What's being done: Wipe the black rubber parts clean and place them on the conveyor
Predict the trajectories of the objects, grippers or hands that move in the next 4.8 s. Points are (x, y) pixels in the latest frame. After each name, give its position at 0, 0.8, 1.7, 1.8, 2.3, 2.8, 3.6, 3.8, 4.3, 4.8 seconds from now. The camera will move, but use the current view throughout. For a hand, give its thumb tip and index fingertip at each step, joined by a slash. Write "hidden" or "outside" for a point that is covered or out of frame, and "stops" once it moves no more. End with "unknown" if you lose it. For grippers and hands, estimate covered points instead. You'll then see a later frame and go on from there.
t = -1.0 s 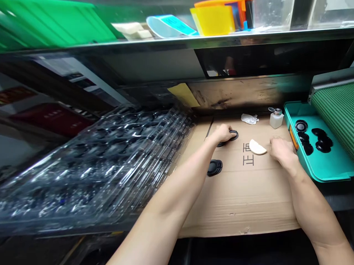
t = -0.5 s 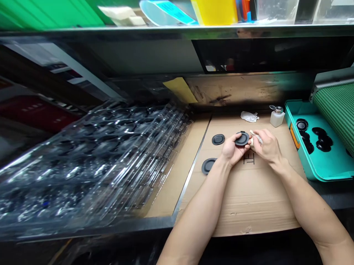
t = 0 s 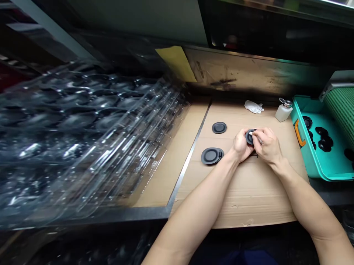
black oval rubber part: (251, 137) (251, 136) (251, 138) (251, 138) (250, 135) (252, 136) (210, 126) (213, 134) (212, 141) (212, 141)
black oval rubber part: (220, 128) (220, 128) (220, 128) (220, 128) (220, 128) (220, 128) (220, 128) (220, 128) (221, 126) (251, 132)
small white wiping cloth: (253, 135) hidden (274, 131) (275, 131) (275, 132) (278, 134) (285, 143) (285, 143) (277, 133) (264, 146)
left hand: (250, 130)/(255, 131) (253, 129)/(254, 133) (249, 130)/(260, 131) (248, 130)/(260, 131) (248, 130)/(259, 128) (252, 124)/(255, 130) (216, 120)/(209, 119) (223, 128)/(216, 127) (226, 131)/(220, 124) (255, 113)/(258, 126)
right hand: (255, 136)/(251, 136) (255, 135)/(253, 137) (269, 127)/(268, 128) (270, 126)/(268, 128) (269, 126)/(268, 128) (274, 131)/(273, 132) (258, 139)/(257, 135) (258, 139)/(257, 136) (277, 132)/(277, 130) (274, 128)/(267, 127)

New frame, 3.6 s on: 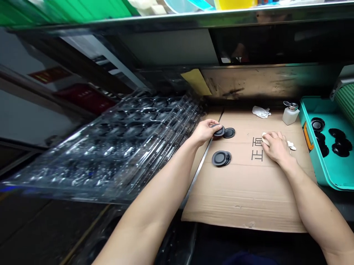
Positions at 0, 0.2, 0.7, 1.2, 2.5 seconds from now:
black oval rubber part: (219, 132) (222, 138) (220, 145) stops
black oval rubber part: (228, 132) (228, 132) (230, 132) (255, 136) (256, 138)
small white wiping cloth: (291, 146) (291, 146) (283, 136) (267, 149) (253, 141)
left hand: (224, 126)/(219, 125) (230, 133)/(225, 133) (235, 135)/(229, 130) (256, 117)/(262, 130) (250, 131)/(264, 133)
right hand: (263, 143)/(263, 139) (263, 142)/(263, 139) (282, 135)/(283, 133) (276, 131)/(271, 130) (255, 142)/(252, 142)

